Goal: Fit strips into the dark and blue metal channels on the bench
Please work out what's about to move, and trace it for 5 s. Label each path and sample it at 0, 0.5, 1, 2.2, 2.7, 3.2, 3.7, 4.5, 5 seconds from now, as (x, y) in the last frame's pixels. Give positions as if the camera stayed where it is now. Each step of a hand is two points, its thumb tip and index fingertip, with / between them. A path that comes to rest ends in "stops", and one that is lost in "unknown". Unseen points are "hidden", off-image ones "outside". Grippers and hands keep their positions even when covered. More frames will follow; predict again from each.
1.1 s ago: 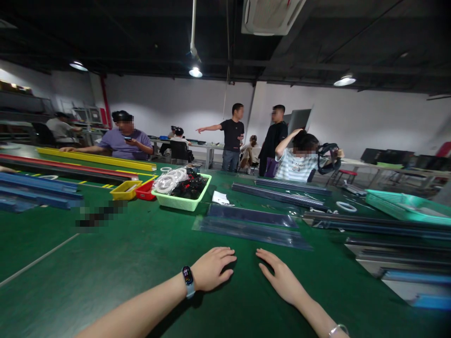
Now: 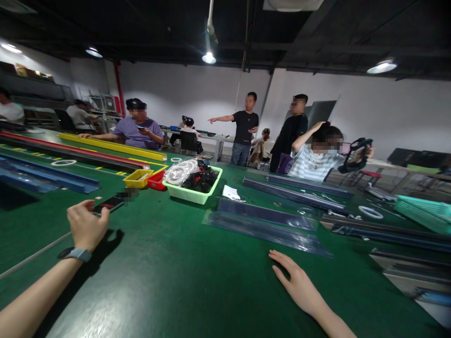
blue metal channel: (438, 311) (438, 311) (438, 311) (438, 311) (438, 311) (438, 311) (438, 311) outside outside
left hand: (108, 208)/(93, 202) (114, 211)/(96, 205) (113, 213)/(99, 209) (126, 202)/(114, 190) (109, 208)/(90, 199) unknown
right hand: (275, 267)/(269, 256) (275, 266)/(269, 255) (274, 267)/(269, 255) (274, 265)/(269, 254) (274, 266)/(269, 254) (275, 266)/(270, 256) (353, 293)/(342, 279) outside/(450, 310) outside/(403, 305)

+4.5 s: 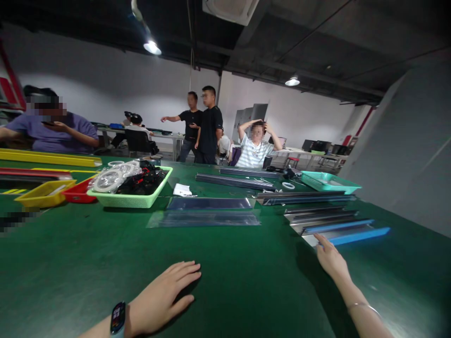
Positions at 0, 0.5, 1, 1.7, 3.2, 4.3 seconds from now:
dark metal channel: (328, 223) (328, 223) (328, 223) (328, 223) (305, 229) (236, 246)
blue metal channel: (347, 233) (331, 239) (318, 241) (343, 238) stops
left hand: (191, 300)/(204, 275) (190, 300)/(203, 276) (189, 301)/(202, 277) (189, 298)/(202, 275) (188, 298)/(202, 276) (182, 275)/(178, 241)
right hand: (318, 247)/(314, 235) (301, 258)/(292, 241) (283, 266)/(272, 247) (302, 243)/(295, 233) (271, 245)/(266, 243) (179, 268)/(177, 262)

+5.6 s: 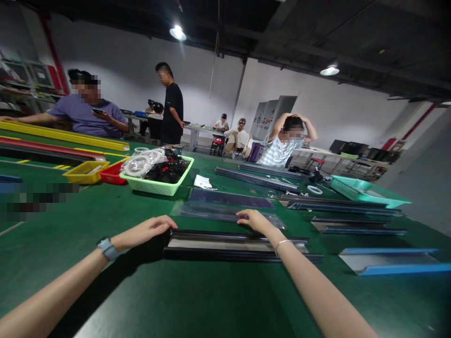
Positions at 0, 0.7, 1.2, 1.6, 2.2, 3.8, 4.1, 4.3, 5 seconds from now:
clear plastic strip: (227, 214) (228, 211) (231, 212) (231, 212) (224, 209) (113, 171) (82, 205) (80, 223) (231, 227)
left hand: (171, 229)/(177, 228) (181, 211)/(184, 206) (179, 210)/(185, 195) (180, 212)/(185, 207) (178, 201)/(182, 201) unknown
right hand: (239, 221)/(237, 215) (243, 211)/(240, 212) (245, 210)/(242, 212) (245, 210)/(243, 213) (245, 215)/(239, 212) (175, 245)/(178, 216) (167, 254)/(170, 212) (181, 263)/(179, 217) (284, 246)/(284, 232)

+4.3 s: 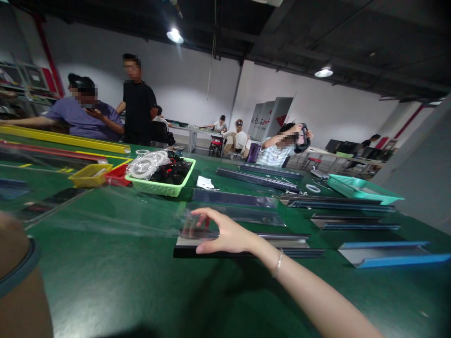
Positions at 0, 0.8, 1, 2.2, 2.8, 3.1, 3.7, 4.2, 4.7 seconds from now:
dark metal channel: (248, 246) (248, 246) (248, 246) (247, 247) (245, 246) (244, 245) (242, 244) (271, 248) (266, 245)
clear plastic strip: (113, 221) (240, 222) (243, 227) (246, 242) (245, 241) (242, 240) (242, 240) (272, 244) (263, 240)
right hand: (199, 256)/(193, 215) (289, 240)/(288, 227) (287, 245)/(286, 231) (287, 248)/(280, 238) (280, 245)/(277, 236) (280, 248)/(275, 236) (280, 249)/(273, 226) (239, 271)/(234, 245) (213, 267)/(222, 256)

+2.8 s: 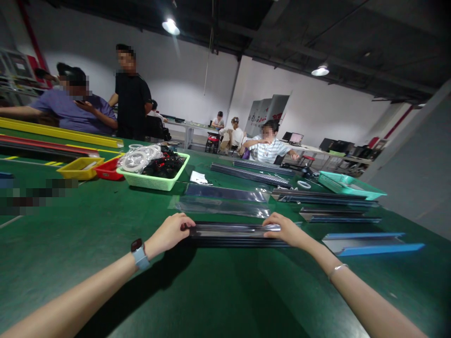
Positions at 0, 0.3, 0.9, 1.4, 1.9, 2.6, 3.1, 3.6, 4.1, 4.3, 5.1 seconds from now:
dark metal channel: (234, 236) (233, 235) (230, 234) (256, 236) stops
clear plastic strip: (233, 230) (230, 229) (229, 229) (257, 232) (249, 229) stops
left hand: (188, 229)/(195, 227) (188, 237)/(187, 237) (180, 241)/(183, 238) (205, 248)/(208, 242) (195, 249)/(191, 245) (195, 246)/(192, 247) (195, 246)/(196, 245) (196, 246)/(196, 244) (196, 247)/(200, 239) stops
right hand: (265, 234)/(264, 227) (265, 237)/(261, 226) (265, 237)/(260, 217) (223, 256)/(221, 233) (201, 254)/(210, 244) (201, 248)/(210, 243) (201, 249)/(212, 244) (202, 249)/(212, 245) (202, 248)/(212, 245) (202, 248)/(211, 245) (201, 248)/(204, 236)

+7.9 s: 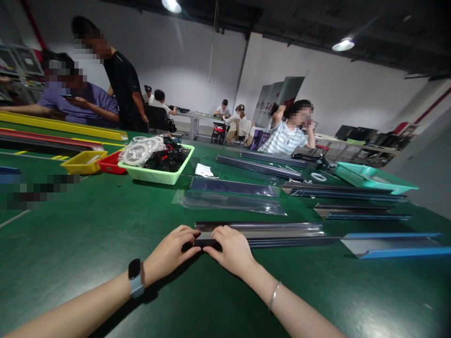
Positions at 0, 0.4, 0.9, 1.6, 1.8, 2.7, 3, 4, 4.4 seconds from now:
left hand: (199, 248)/(197, 249) (199, 247)/(203, 237) (199, 248)/(201, 243) (191, 253)/(194, 250) (191, 254)/(195, 250) (191, 247)/(196, 247) (192, 250)/(201, 243) (193, 249)/(194, 248) (193, 249)/(195, 247)
right hand: (206, 249)/(214, 243) (206, 248)/(211, 237) (206, 249)/(211, 238) (206, 250)/(210, 236) (208, 252)/(209, 237) (200, 250)/(199, 238) stops

